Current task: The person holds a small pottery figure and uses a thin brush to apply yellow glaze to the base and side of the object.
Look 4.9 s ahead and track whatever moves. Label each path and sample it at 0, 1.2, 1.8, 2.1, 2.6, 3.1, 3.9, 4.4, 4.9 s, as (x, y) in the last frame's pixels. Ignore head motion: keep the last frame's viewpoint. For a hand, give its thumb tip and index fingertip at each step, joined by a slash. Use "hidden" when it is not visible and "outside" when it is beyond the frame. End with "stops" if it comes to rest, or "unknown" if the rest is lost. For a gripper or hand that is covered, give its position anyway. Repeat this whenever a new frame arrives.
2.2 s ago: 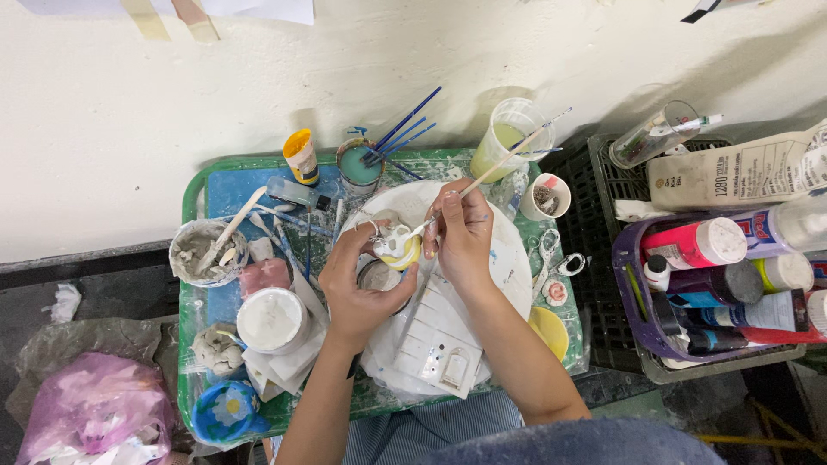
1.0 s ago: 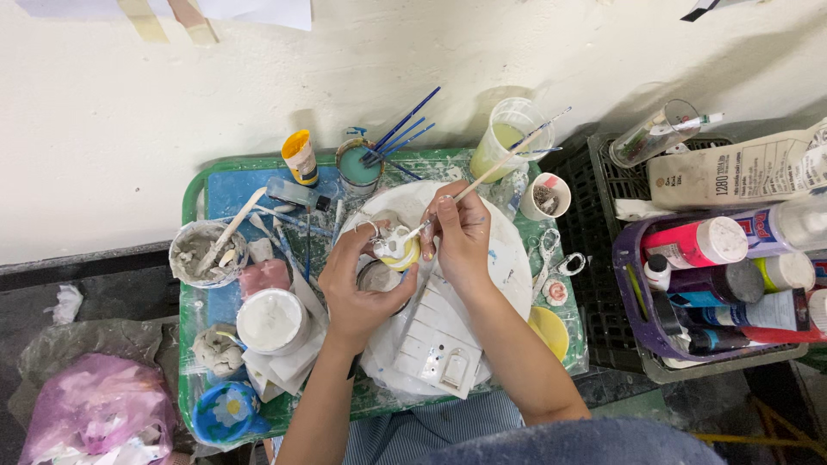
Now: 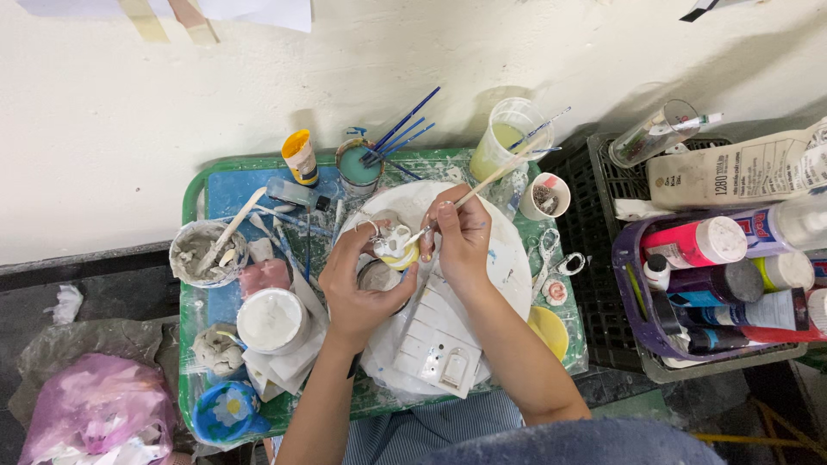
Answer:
small yellow and white pottery figure: (397, 247) (397, 247) (358, 228) (362, 221) (351, 217) (354, 220) (369, 232) stops
thin wooden-handled paintbrush: (473, 191) (467, 199) (447, 188) (398, 277) (397, 240) (396, 205) (449, 208) stops
left hand: (412, 263)/(376, 224) (413, 264)/(376, 226) (375, 242)/(336, 208) (376, 236)/(339, 208) (376, 237)/(331, 203) (374, 234)/(335, 203) (385, 243)/(344, 211) stops
right hand: (449, 201)/(440, 213) (449, 198)/(443, 210) (443, 184)/(431, 196) (359, 281)/(360, 275) (260, 333)/(259, 320) (384, 210)/(382, 209) (415, 208)/(418, 206) (409, 217)/(411, 214) (407, 217)/(410, 216)

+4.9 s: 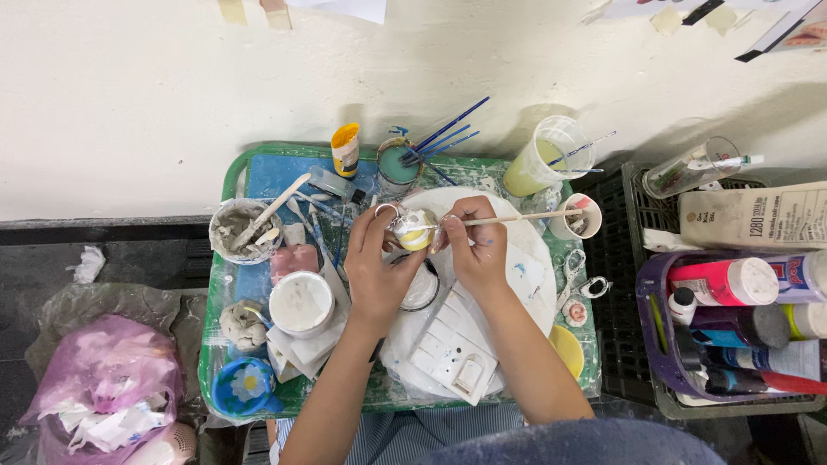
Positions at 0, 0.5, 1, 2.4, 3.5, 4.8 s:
small yellow and white pottery figure: (413, 229) (413, 230) (414, 230) (417, 235) (417, 237) (424, 244)
thin wooden-handled paintbrush: (492, 220) (492, 219) (496, 217) (505, 227) (509, 222) (516, 214)
left hand: (423, 243)/(394, 209) (424, 247)/(395, 210) (423, 248)/(395, 211) (424, 246)/(402, 217) (426, 247)/(403, 219) (435, 257)/(411, 223)
right hand: (451, 218)/(453, 218) (457, 216)/(456, 215) (463, 213)/(462, 213) (460, 224)/(458, 226) (474, 217)/(469, 218) (488, 218)/(478, 225)

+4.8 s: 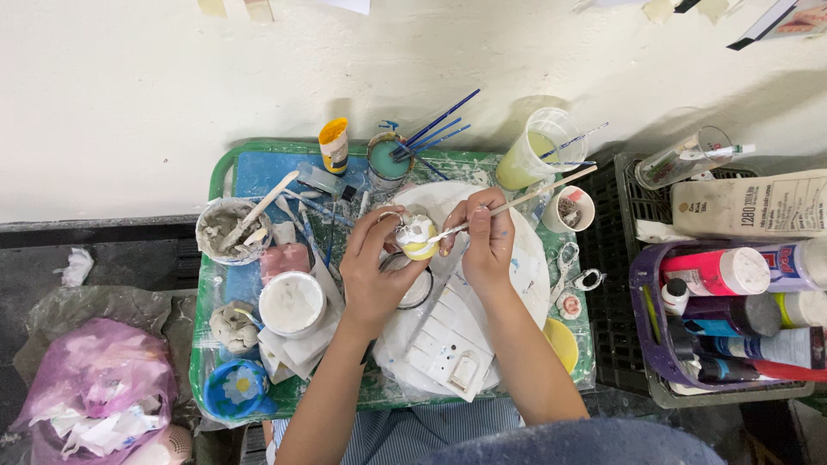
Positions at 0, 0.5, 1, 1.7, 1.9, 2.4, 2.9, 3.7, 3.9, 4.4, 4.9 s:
thin wooden-handled paintbrush: (509, 204) (515, 203) (518, 202) (508, 216) (508, 219) (507, 222) (508, 222) (511, 220) (512, 219) (515, 210) (514, 207)
right hand: (481, 209)/(471, 216) (487, 206)/(475, 210) (492, 202)/(479, 209) (473, 218)/(466, 216) (477, 221)/(465, 222) (472, 223)/(460, 225) (473, 222)/(460, 225) (478, 221)/(464, 223) stops

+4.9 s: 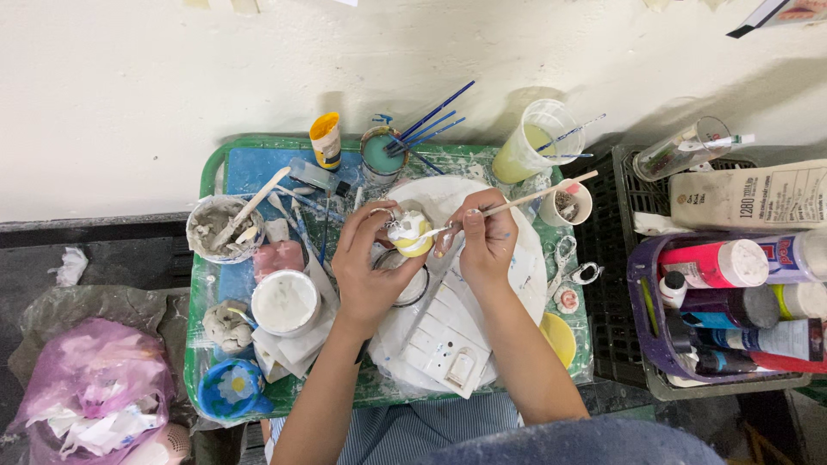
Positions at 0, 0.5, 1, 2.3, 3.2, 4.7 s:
thin wooden-handled paintbrush: (509, 204) (510, 201) (513, 201) (494, 214) (493, 212) (513, 211)
right hand: (474, 212)/(466, 213) (475, 207)/(467, 210) (479, 203)/(470, 207) (442, 218)/(452, 219) (458, 214)/(446, 224) (487, 208)/(472, 217)

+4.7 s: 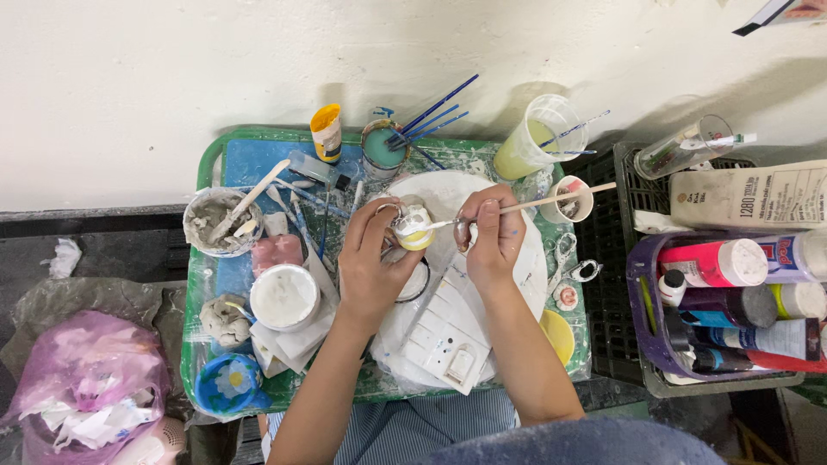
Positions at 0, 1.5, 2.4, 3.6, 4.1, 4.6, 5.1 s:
thin wooden-handled paintbrush: (517, 207) (509, 220) (521, 219) (511, 249) (504, 254) (499, 252) (511, 222)
right hand: (491, 204)/(475, 212) (467, 215)/(459, 220) (487, 211)/(474, 219) (466, 228)/(463, 227) (457, 230)/(451, 231) (448, 233)/(442, 237) (472, 214)/(471, 215)

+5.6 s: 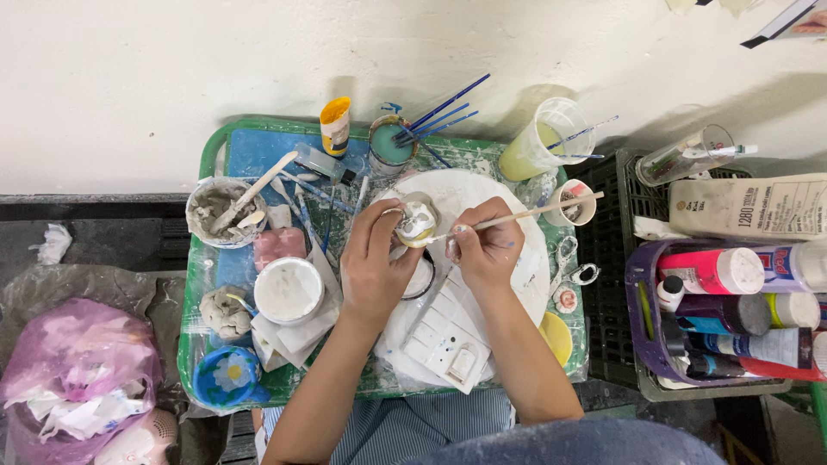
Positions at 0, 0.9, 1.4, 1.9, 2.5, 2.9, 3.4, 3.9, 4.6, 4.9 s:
small yellow and white pottery figure: (415, 223) (416, 224) (417, 225) (417, 225) (417, 226) (418, 226) (412, 225) (396, 218) (411, 221) (415, 225)
thin wooden-handled paintbrush: (509, 217) (511, 233) (514, 232) (509, 243) (513, 244) (511, 241) (523, 233) (455, 213) (455, 218) (453, 221)
left hand: (422, 233)/(402, 212) (420, 235)/(403, 214) (420, 236)/(403, 214) (419, 235)/(403, 215) (419, 235)/(403, 214) (421, 236)/(403, 214) (423, 239)/(392, 207) (412, 238)/(372, 200) (419, 236)/(374, 212) (420, 241)/(381, 220)
right hand: (462, 222)/(470, 225) (455, 228)/(462, 230) (457, 224)/(464, 228) (467, 234)/(455, 235) (471, 234)/(457, 235) (471, 230)/(457, 232) (499, 210)/(475, 198) (412, 242)/(435, 209) (431, 236)/(440, 218) (440, 237)/(435, 222)

